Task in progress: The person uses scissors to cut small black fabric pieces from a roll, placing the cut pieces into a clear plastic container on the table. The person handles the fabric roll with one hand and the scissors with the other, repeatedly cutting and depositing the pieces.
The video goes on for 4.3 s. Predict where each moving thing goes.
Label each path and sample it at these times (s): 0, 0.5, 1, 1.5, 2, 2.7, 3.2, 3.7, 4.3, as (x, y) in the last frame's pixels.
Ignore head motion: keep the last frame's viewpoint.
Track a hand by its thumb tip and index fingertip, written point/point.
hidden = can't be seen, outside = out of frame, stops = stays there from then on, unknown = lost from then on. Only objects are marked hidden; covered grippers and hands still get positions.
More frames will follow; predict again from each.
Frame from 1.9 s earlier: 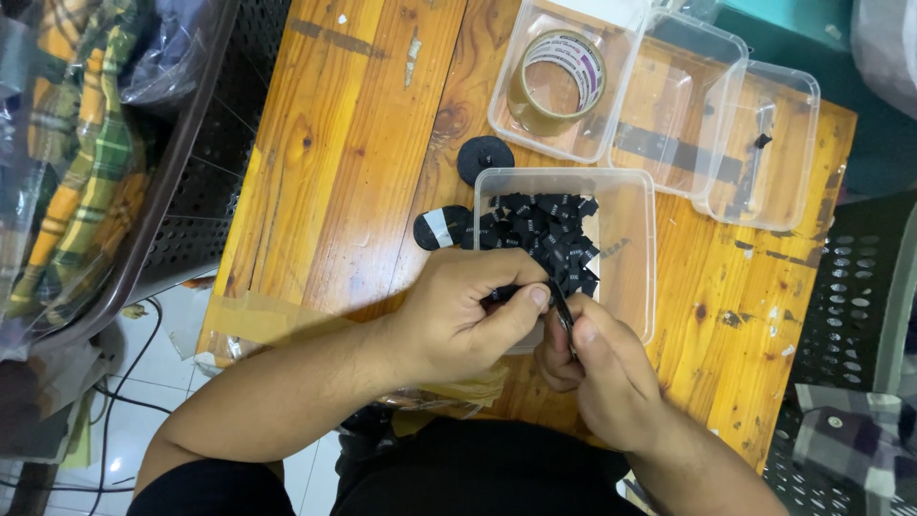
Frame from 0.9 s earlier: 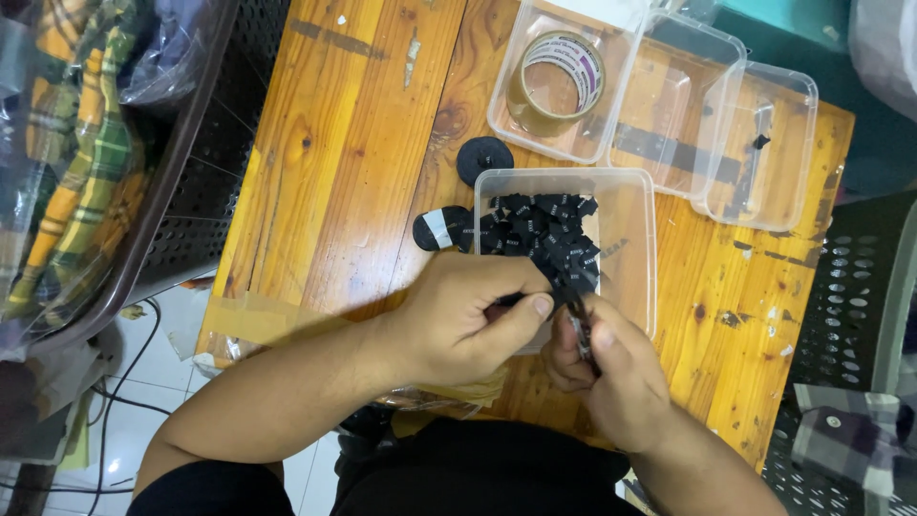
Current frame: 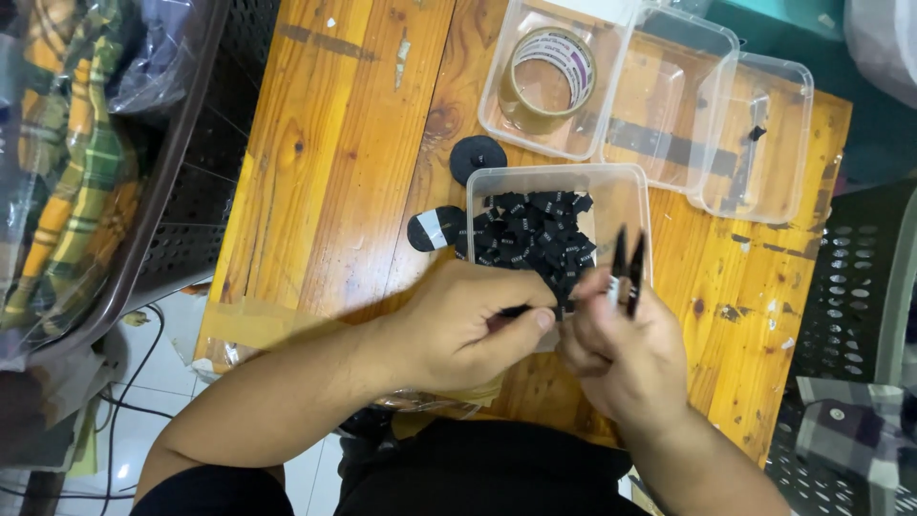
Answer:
black thread snips: (625, 280) (581, 331) (576, 328) (566, 322) (573, 323) (627, 300) (635, 278) (631, 262) (581, 308)
black fabric label strip: (524, 310) (511, 288) (510, 290) (510, 293) (513, 291) (531, 273) (563, 304) (539, 312) (536, 300)
left hand: (548, 313)/(538, 336) (534, 286)/(540, 303) (536, 286)/(533, 308) (535, 290)/(535, 312) (534, 291)/(534, 306) (542, 278)/(545, 294) (554, 295)/(568, 292) (548, 308)/(585, 309) (544, 308)/(570, 287)
right hand: (601, 300)/(577, 300) (603, 327)/(567, 368) (597, 326)/(564, 366) (584, 325)/(564, 366) (591, 326)/(568, 364) (580, 322)/(577, 303) (583, 279)/(572, 277) (637, 281)/(596, 265) (610, 330)/(583, 329)

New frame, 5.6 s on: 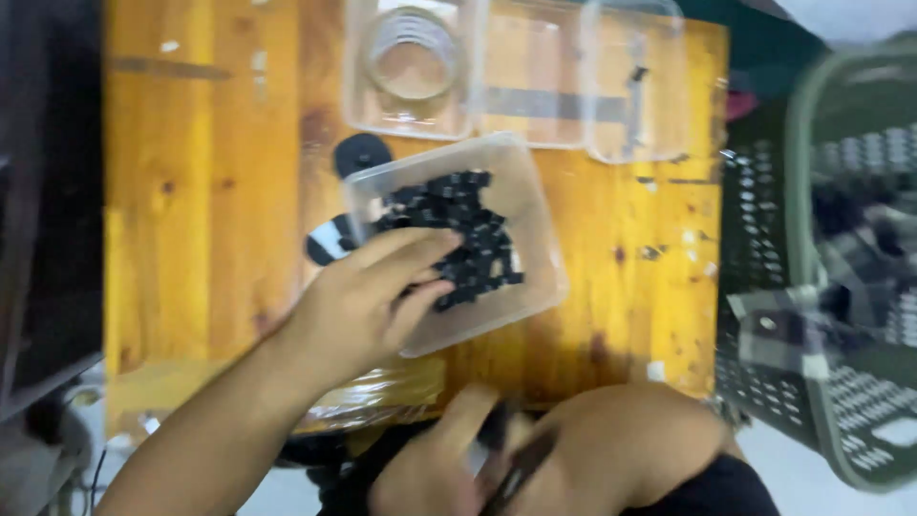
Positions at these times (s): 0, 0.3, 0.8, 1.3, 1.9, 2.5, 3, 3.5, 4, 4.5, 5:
black thread snips: (513, 462) (571, 475) (608, 281) (653, 271) (582, 304) (520, 326) (510, 333) (504, 334) stops
black fabric label strip: hidden hidden (522, 303) (529, 303) (478, 277) (457, 291) (451, 299) stops
clear plastic container of black fabric pieces: (456, 244) (478, 259) (520, 260) stops
left hand: (446, 289)/(458, 245) (470, 306)/(474, 296) (513, 317)/(511, 273) (515, 309)/(520, 309) (485, 277)/(493, 286) (481, 284)/(489, 300) (481, 294)/(486, 316) (481, 297)/(487, 313) (479, 295)/(485, 314) (479, 297)/(485, 319) (477, 296)/(479, 318)
right hand: (521, 442)/(551, 401) outside/(529, 506) (536, 319)/(581, 310) (570, 292)/(615, 296) (596, 304)/(563, 330) (530, 332)/(510, 364) (518, 341)/(500, 361) (513, 341)/(496, 369) (512, 338)/(495, 367) (504, 345)/(491, 374) (507, 346)/(488, 374)

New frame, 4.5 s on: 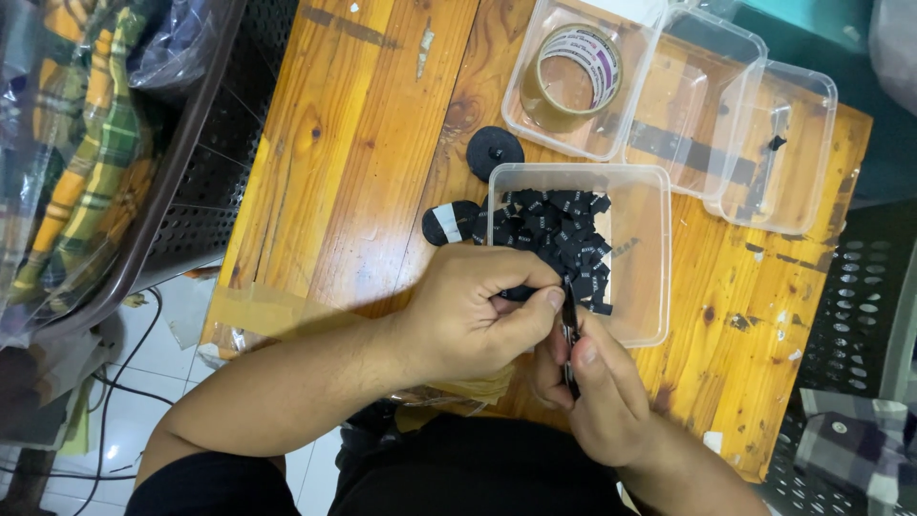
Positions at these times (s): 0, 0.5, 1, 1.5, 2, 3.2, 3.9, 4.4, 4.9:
black thread snips: (570, 331) (567, 331) (579, 332) (634, 302) (687, 288) (578, 328) (576, 328) (574, 322) (644, 307)
black fabric label strip: (521, 294) (520, 294) (525, 289) (578, 315) (588, 304) (527, 294) (525, 294) (524, 296) (577, 315)
left hand: (558, 291)/(558, 315) (555, 290)/(551, 313) (563, 288)/(565, 309) (568, 315)/(563, 328) (567, 304)/(561, 322) (562, 292)/(561, 312) (559, 289)/(558, 313) (560, 289)/(557, 313) (577, 316)/(570, 325)
right hand: (580, 345)/(552, 372) (580, 346)/(547, 371) (592, 343)/(555, 366) (588, 328)/(582, 311) (634, 312)/(621, 315) (594, 337)/(560, 367) (593, 339)/(558, 368) (588, 339)/(559, 370) (596, 335)/(589, 314)

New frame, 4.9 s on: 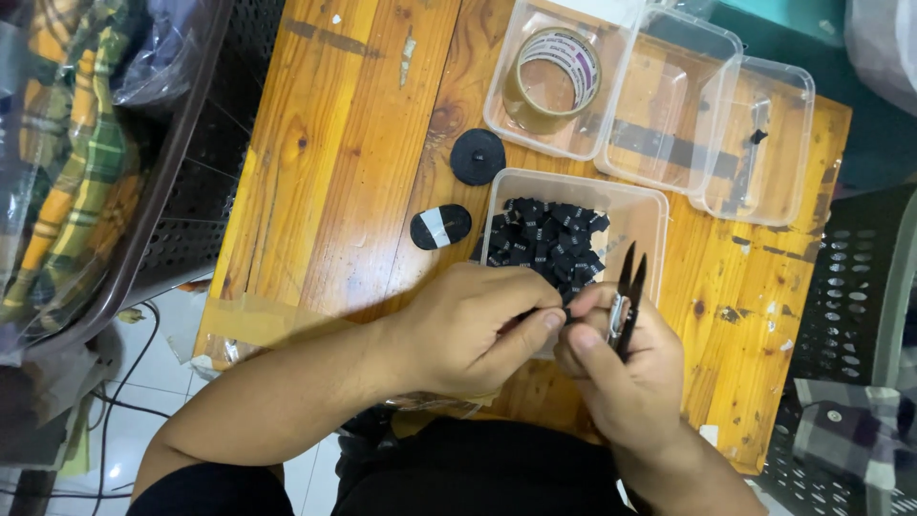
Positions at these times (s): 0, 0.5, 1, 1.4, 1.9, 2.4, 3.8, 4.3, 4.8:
black thread snips: (625, 304) (696, 278) (655, 299) (570, 344) (563, 337) (560, 331) (562, 338) (632, 297) (642, 303)
black fabric label strip: (559, 314) (593, 304) (555, 292) (515, 301) (506, 308) (501, 309) (502, 305) (560, 324) (546, 288)
left hand: (556, 314)/(552, 323) (552, 312)/(548, 318) (548, 298)/(549, 309) (536, 298)/(542, 307) (537, 302)/(539, 318) (536, 302)/(539, 318) (534, 301)/(532, 324) (559, 334)/(544, 342) (544, 294)/(546, 302)
right hand: (579, 333)/(572, 313) (649, 306)/(638, 310) (676, 308)/(608, 319) (587, 343)/(550, 381) (579, 341)/(548, 378) (575, 343)/(553, 384) (579, 338)/(552, 374) (593, 327)/(583, 334) (668, 307)/(598, 305)

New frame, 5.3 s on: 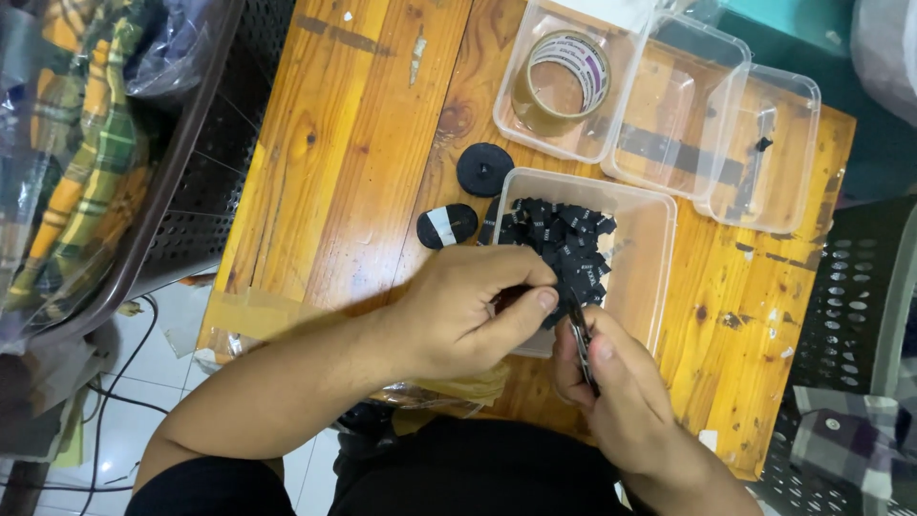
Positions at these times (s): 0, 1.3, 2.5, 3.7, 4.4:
black thread snips: (582, 341) (565, 321) (624, 296) (704, 296) (586, 328)
black fabric label strip: (521, 292) (511, 295) (574, 313) (594, 294) (549, 274)
left hand: (547, 293)/(542, 307) (547, 297)/(537, 321) (573, 320)/(588, 305) (563, 297)/(565, 305) (549, 278)/(549, 283)
right hand: (595, 339)/(564, 376) (579, 343)/(559, 377) (594, 318)/(581, 323) (649, 301)/(637, 296) (606, 334)/(549, 340)

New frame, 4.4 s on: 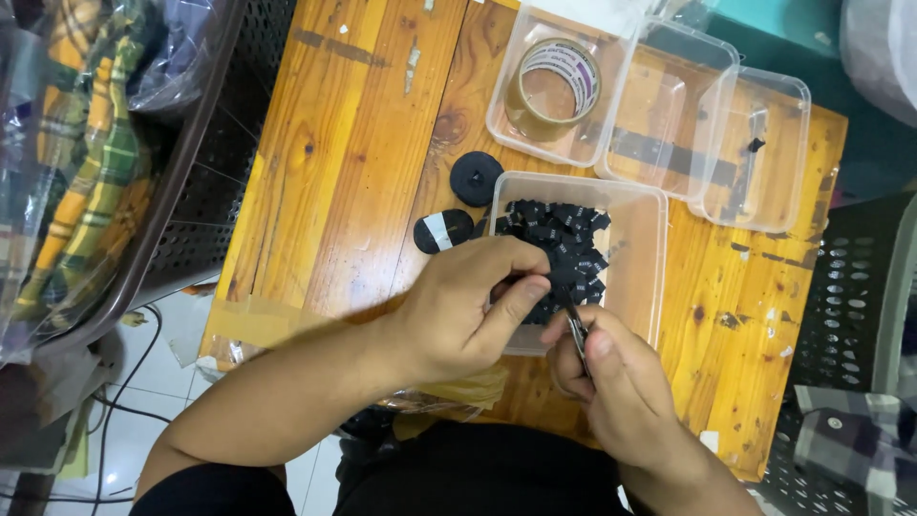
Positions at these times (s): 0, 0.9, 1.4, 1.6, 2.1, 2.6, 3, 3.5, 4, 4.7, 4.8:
black thread snips: (577, 330) (567, 319) (563, 317) (562, 317) (561, 318) (561, 319) (569, 331) (617, 302) (616, 316) (656, 340) (651, 339)
black fabric label strip: (539, 277) (516, 293) (511, 294) (510, 294) (505, 295) (504, 296) (506, 296) (544, 308) (546, 317) (574, 307) (570, 306)
left hand: (538, 280)/(539, 286) (540, 293)/(540, 301) (539, 291)/(535, 301) (536, 290)/(535, 301) (536, 292)/(532, 306) (535, 293)/(532, 308) (539, 297)/(540, 301) (561, 323)/(565, 289) (543, 331)/(602, 265) (552, 310)/(553, 307) (556, 312)/(556, 307)
right hand: (597, 335)/(542, 342) (585, 335)/(556, 365) (582, 334)/(557, 366) (577, 335)/(556, 367) (576, 336)/(560, 374) (578, 335)/(554, 371) (586, 336)/(555, 366) (581, 334)/(579, 319) (549, 324)/(566, 321) (587, 312)/(606, 312) (583, 311)/(600, 313)

